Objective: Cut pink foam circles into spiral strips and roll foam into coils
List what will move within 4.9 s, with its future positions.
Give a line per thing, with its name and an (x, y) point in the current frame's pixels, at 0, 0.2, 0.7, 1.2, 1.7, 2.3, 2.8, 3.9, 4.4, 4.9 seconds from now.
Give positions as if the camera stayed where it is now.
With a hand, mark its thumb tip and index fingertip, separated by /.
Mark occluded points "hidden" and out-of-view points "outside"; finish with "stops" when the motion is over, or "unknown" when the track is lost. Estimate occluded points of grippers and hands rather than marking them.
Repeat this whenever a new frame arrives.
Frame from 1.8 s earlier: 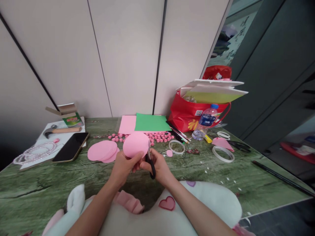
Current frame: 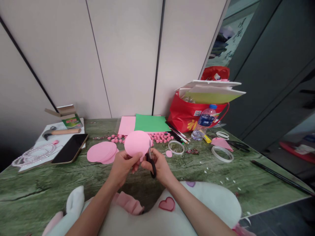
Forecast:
left hand: (143, 154)/(140, 162) (143, 154)/(139, 162) (142, 154)/(138, 160) (138, 150)/(138, 156) (143, 154)/(138, 163) (143, 154)/(139, 162) (141, 153)/(138, 159) (142, 154)/(138, 163) (141, 153)/(138, 160) (140, 151)/(136, 158)

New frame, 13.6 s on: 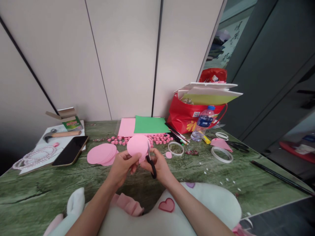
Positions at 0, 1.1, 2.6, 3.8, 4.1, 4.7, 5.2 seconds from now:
right hand: (140, 167)/(147, 154) (139, 168)/(146, 156) (140, 166)/(148, 155) (138, 170)/(145, 158) (139, 171)/(145, 159) (139, 168)/(144, 161) (138, 173)/(144, 158)

